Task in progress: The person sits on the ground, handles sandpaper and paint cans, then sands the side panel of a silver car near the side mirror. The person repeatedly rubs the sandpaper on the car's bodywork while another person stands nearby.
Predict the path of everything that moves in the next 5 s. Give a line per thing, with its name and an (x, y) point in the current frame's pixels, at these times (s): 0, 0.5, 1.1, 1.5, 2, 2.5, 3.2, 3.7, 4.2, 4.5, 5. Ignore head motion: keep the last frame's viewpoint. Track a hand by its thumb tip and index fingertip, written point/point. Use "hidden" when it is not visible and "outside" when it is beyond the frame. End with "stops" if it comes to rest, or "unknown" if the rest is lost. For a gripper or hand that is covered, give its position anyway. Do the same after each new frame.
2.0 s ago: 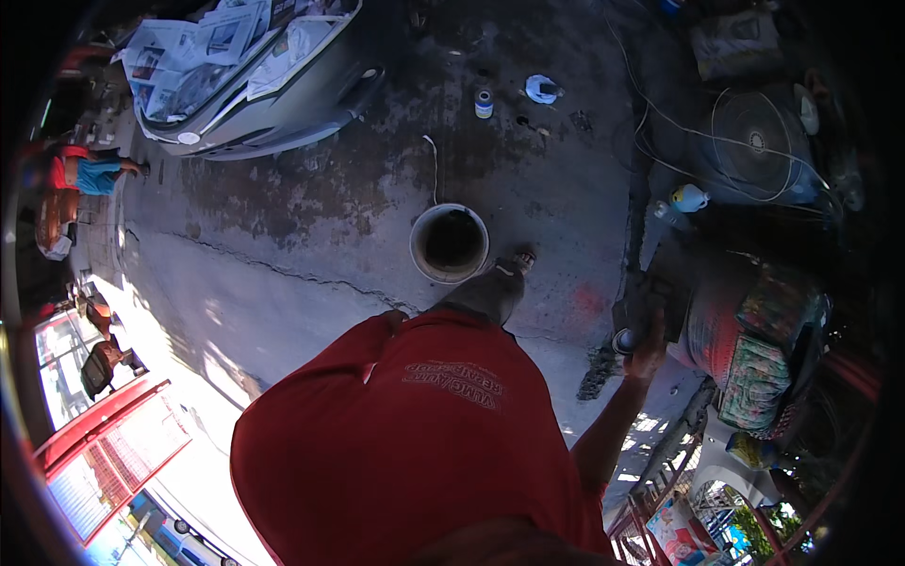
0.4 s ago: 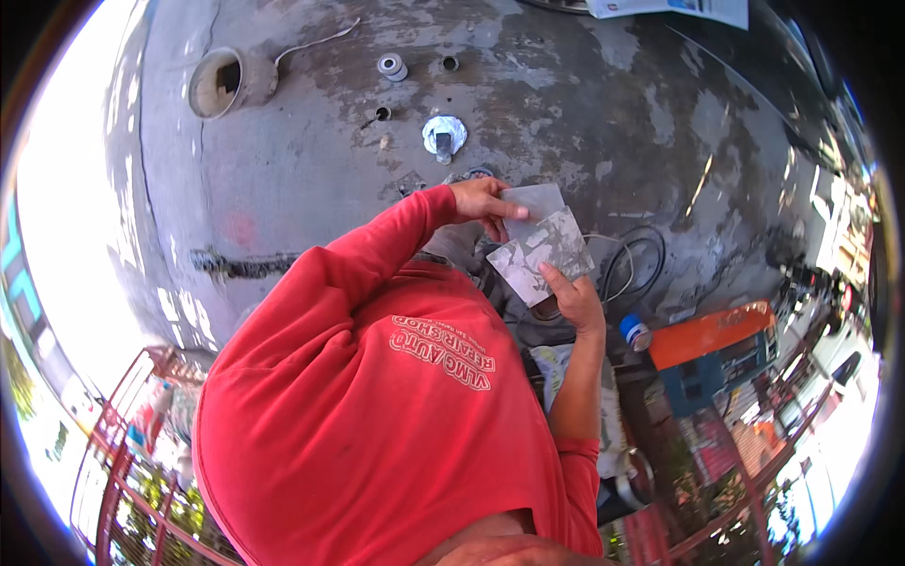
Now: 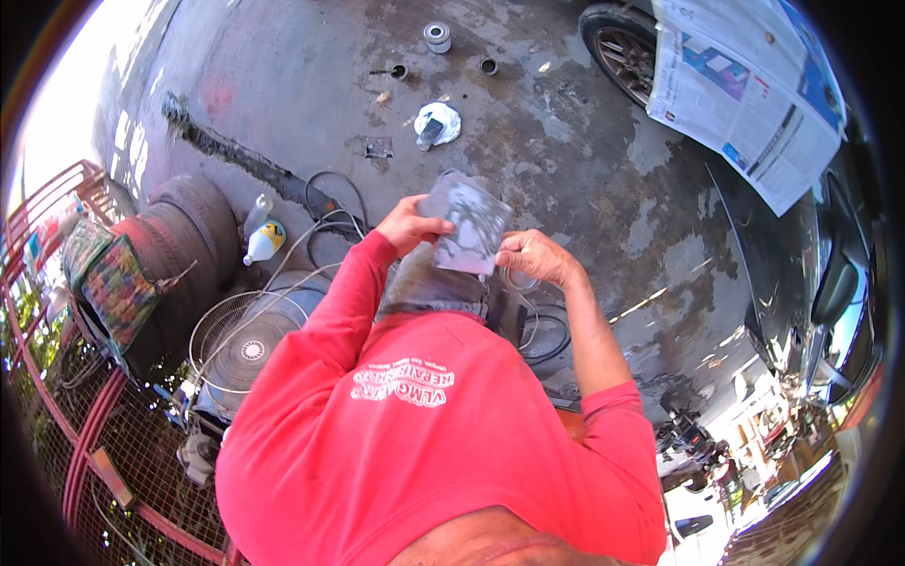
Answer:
paint-mottled square sheet: (474, 231) (446, 129) (444, 108) stops
plain gray square sheet: (445, 198) (431, 132) hidden hidden hidden hidden hidden hidden hidden hidden hidden
small open can of pinkish-gray paste: (482, 221) (522, 164) hidden hidden hidden (480, 108) stops
round metal can lid with beige face: hidden hidden hidden hidden hidden hidden hidden (632, 63) (480, 93) (455, 104) (450, 85)
round metal can lid with dark paint: hidden hidden hidden hidden hidden hidden hidden (657, 75) (528, 75) (508, 82) (524, 78)
large printed newspaper sheet: (742, 92) (742, 92) (742, 92) (742, 92) (791, 159) (776, 134) (769, 143) (691, 112) (653, 91) stops
left hand: (447, 224)/(451, 208) (436, 141)/(429, 136) (411, 112)/(399, 101) (483, 72)/(483, 57) (516, 91)/(523, 81) (512, 92)/(519, 81) (673, 62)/(683, 45) (631, 71)/(640, 48) (489, 107)/(461, 81) (460, 112)/(434, 96) (456, 90)/(445, 77)
right hand: (492, 258)/(494, 256) (505, 153)/(517, 150) (467, 108)/(472, 96) (643, 69)/(666, 70) (709, 77)/(716, 70) (688, 58)/(699, 60) (696, 67)/(715, 59) (647, 78)/(665, 62) (531, 83)/(523, 57) (509, 92)/(501, 65) (531, 81)/(517, 67)

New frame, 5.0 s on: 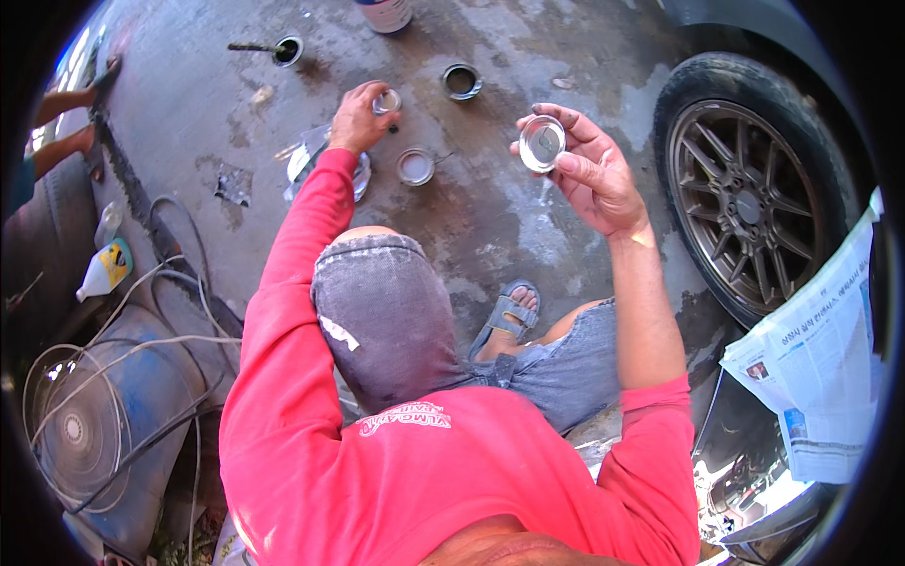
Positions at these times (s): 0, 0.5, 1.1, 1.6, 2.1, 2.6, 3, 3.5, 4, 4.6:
round metal can lid with dark paint: (542, 143) (575, 132) (574, 134) (558, 124) (555, 123) (561, 119) (554, 119) (559, 127) (538, 132) (533, 137)
left hand: (396, 114)/(387, 85) (467, 122)/(460, 84) (470, 112)/(454, 90) (457, 98)/(456, 77) (452, 118)/(459, 89) (480, 163)/(517, 100) (488, 177)/(549, 119) (396, 159)/(378, 71) (446, 246)/(473, 152) (484, 258)/(524, 143)
right hand: (558, 160)/(536, 108) (602, 145)/(571, 99) (590, 149)/(575, 105) (572, 140)/(559, 99) (566, 138)/(554, 97) (575, 138)/(563, 89) (572, 142)/(558, 87) (589, 147)/(558, 90) (573, 149)/(538, 97) (564, 158)/(535, 101)

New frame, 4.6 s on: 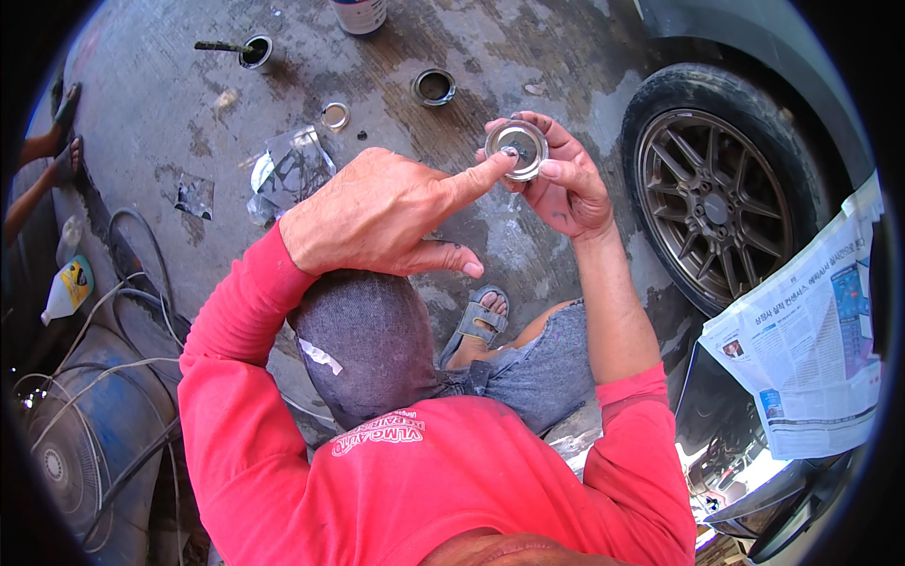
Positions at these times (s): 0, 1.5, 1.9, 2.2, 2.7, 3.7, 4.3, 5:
paint-mottled square sheet: (297, 168) (297, 168) (274, 185) (297, 191) (312, 206) (283, 236) (284, 246) (302, 194)
plain gray square sheet: hidden hidden hidden hidden (291, 184) hidden hidden (282, 204)
round metal can lid with dark paint: (516, 149) (326, 236) stops
thin dark-handled stirring tool: (222, 47) (222, 47) (222, 47) (222, 47) (222, 47) (262, 168) (254, 176) (196, 197)
left hand: (467, 274)/(507, 155) (278, 192)/(264, 163) (257, 190)/(247, 166) (279, 208)/(269, 191) (236, 108)/(226, 110) (253, 162)/(251, 165) (232, 178)/(231, 175) (170, 208)/(176, 206)
right hand: (546, 169)/(515, 111) (328, 229)/(326, 220) (325, 226)/(328, 204) (324, 195)/(325, 200) (338, 210)/(337, 206) (318, 214)/(314, 204) (317, 225)/(310, 216) (333, 178)/(333, 179)

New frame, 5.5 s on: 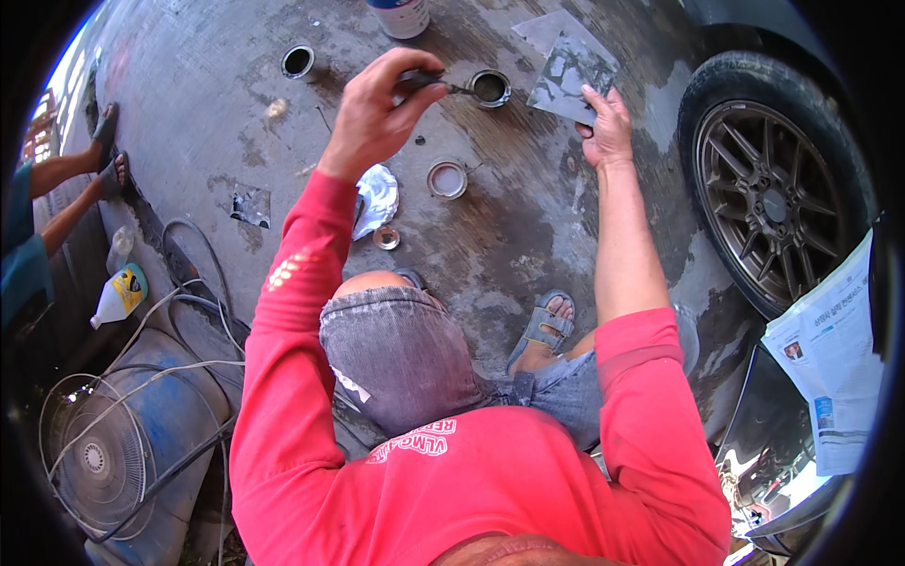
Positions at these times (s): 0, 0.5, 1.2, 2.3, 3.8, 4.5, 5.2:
paint-mottled square sheet: (573, 79) (567, 88) (534, 84) (538, 81) (731, 185) (721, 171) (728, 163)
plain gray square sheet: (552, 33) (554, 44) (538, 40) (533, 28) (586, 187) (577, 181) (573, 179)
thin dark-handled stirring tool: (440, 83) (481, 76) (478, 71) (310, 183) (317, 221) stops
left hand: (433, 88)/(428, 68) (484, 81)/(479, 63) (466, 74)/(460, 55) (298, 163)/(294, 164) (590, 133)/(593, 103) (564, 105)/(585, 110) (577, 123)/(577, 113)
right hand: (584, 86)/(590, 82) (579, 94)/(583, 88) (540, 93)/(547, 89) (552, 89)/(559, 80) (755, 220)/(764, 199) (753, 209)/(760, 182) (761, 202)/(767, 176)

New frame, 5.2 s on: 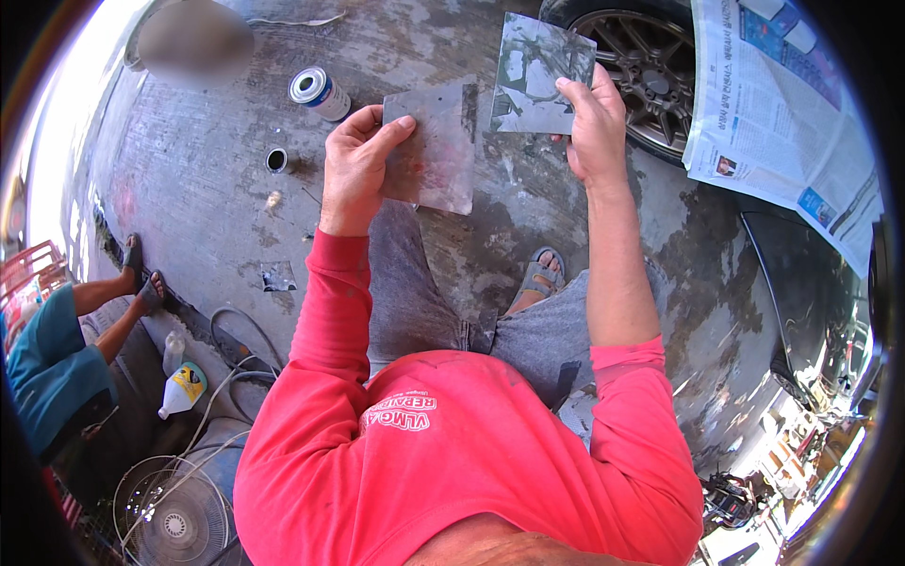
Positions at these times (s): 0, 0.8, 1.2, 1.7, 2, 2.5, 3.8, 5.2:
paint-mottled square sheet: (543, 76) (551, 77) (553, 72) (555, 76) (559, 77) (559, 78) (539, 101) (526, 115)
plain gray square sheet: (428, 147) (449, 153) (461, 147) (466, 145) (456, 143) (464, 146) (296, 174) (353, 253)
left hand: (409, 119)/(413, 114) (428, 123)/(431, 116) (438, 114)/(441, 107) (441, 113)/(443, 106) (430, 113)/(433, 107) (442, 115)/(444, 108) (263, 178)/(261, 172) (331, 255)/(307, 262)
right hand: (562, 80)/(556, 62) (570, 82)/(565, 70) (570, 78)/(566, 64) (572, 78)/(570, 66) (578, 79)/(574, 67) (573, 77)/(570, 70) (548, 98)/(546, 93) (544, 119)/(545, 108)

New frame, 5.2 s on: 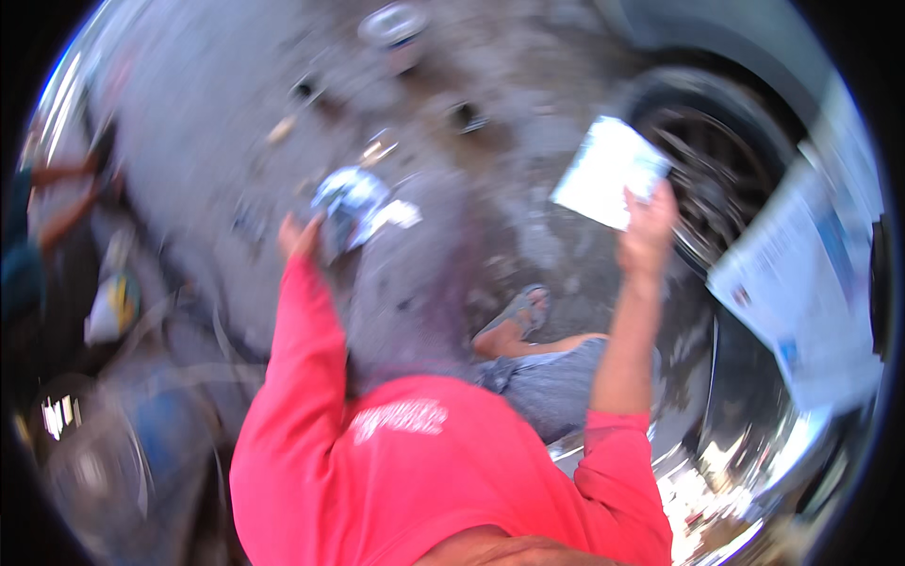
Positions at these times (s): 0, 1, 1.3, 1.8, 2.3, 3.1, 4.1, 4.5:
paint-mottled square sheet: (609, 173) (716, 296) (696, 267) (660, 281) (687, 295) (792, 523) hidden hidden
left hand: (320, 215)/(289, 213) (700, 329)/(695, 252) (690, 322)/(684, 226) (658, 325)/(669, 238) (683, 349)/(685, 243) (763, 547)/(784, 528) (802, 523)/(811, 500) unknown
right hand: (625, 186)/(631, 176) (699, 294)/(706, 293) (665, 270)/(685, 273) (746, 244)/(751, 222) (728, 237)/(720, 221) (574, 550)/(564, 541) (673, 553)/(675, 540) (704, 534)/(707, 521)

